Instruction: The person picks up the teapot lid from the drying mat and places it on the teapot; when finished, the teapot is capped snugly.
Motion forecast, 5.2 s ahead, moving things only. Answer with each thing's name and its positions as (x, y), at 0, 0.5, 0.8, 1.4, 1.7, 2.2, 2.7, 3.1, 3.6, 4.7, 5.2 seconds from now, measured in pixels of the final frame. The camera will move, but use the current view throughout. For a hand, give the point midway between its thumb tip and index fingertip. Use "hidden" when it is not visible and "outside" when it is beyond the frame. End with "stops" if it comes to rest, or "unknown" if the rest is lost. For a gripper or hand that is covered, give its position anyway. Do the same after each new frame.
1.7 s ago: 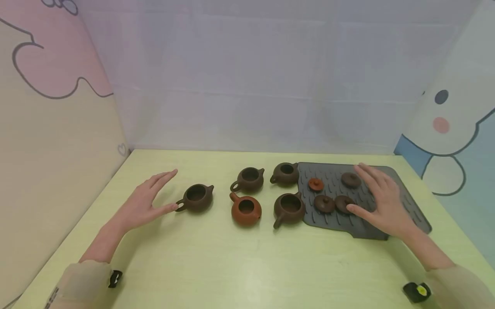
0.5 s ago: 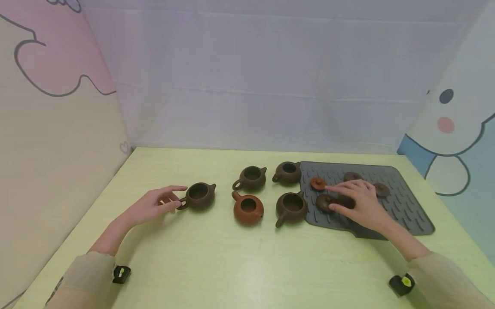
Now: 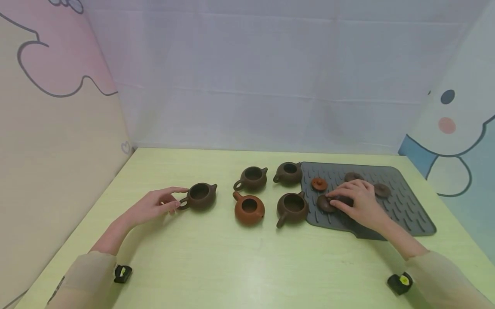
dark brown teapot lid: (326, 203) (326, 198) (324, 195) (309, 199) (291, 202) (265, 202) (243, 201) (226, 199) (209, 194) (198, 192) (198, 193)
right hand: (329, 201) (330, 197) (328, 194) (311, 195) (294, 197) (268, 199) (244, 198) (226, 196) (208, 191) (193, 186) (194, 186)

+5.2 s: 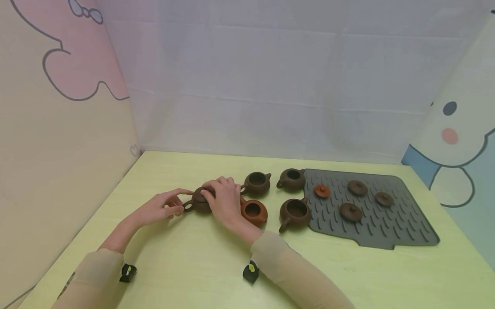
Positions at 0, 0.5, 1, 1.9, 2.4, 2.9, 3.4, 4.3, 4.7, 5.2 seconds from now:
left hand: (188, 201) (187, 202) (188, 202) (184, 192) (189, 187) (205, 190) (222, 193) (239, 198) (240, 200) (238, 203)
right hand: (199, 189) (200, 190) (201, 188) (229, 194) (255, 192) (281, 189) (300, 183) (319, 181) (321, 185) (321, 188)

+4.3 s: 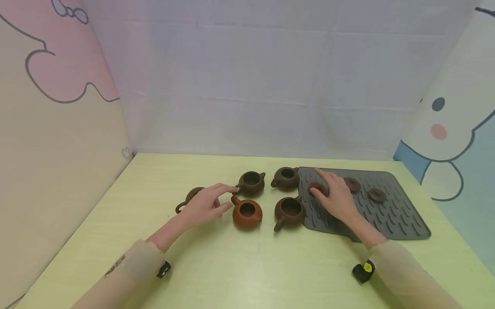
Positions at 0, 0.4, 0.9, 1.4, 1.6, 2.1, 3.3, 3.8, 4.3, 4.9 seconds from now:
small red-orange teapot lid: (316, 188) (316, 188) (316, 188) (316, 185) (314, 184) (303, 185) (269, 195) (255, 201) (248, 206) (247, 208)
left hand: (233, 198) (234, 201) (233, 203) (231, 206) stops
right hand: (313, 179) (315, 183) (315, 186) (316, 185) (315, 184) (303, 185) (268, 194) (254, 200) (246, 206) (247, 207)

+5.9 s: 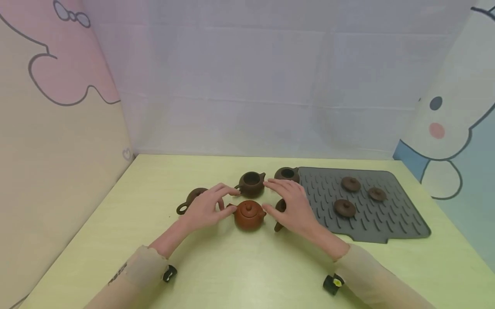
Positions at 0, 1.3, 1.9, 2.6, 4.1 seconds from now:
left hand: (237, 201) (272, 215) (277, 227) stops
right hand: (262, 194) (318, 184) (336, 189) (346, 203) (340, 201)

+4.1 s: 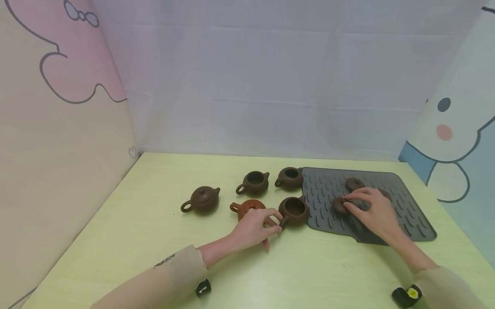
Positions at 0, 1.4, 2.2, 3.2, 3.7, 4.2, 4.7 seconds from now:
large dark brown teapot lid: (342, 205) (312, 197) (298, 202) (292, 206) stops
left hand: (281, 227) (282, 226) (282, 226) (282, 227) (280, 223) (263, 198) (246, 183)
right hand: (344, 202) (315, 194) (302, 198) (296, 203) (296, 202) (300, 200) (305, 198)

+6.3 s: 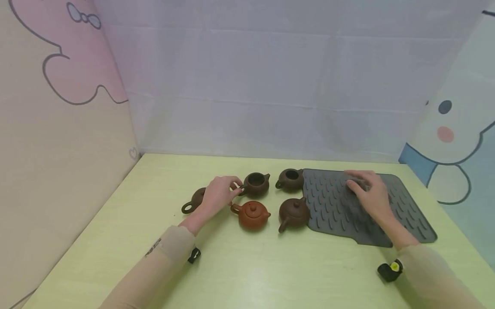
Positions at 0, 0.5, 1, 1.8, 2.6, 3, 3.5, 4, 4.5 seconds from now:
dark brown teapot lid: (357, 185) (357, 185) (356, 185) (351, 182) (312, 165) (292, 162) (272, 163) (258, 172) (255, 177)
right hand: (345, 176) (354, 176) (358, 182) (353, 177) (313, 161) (293, 158) (272, 159) (258, 168) (255, 173)

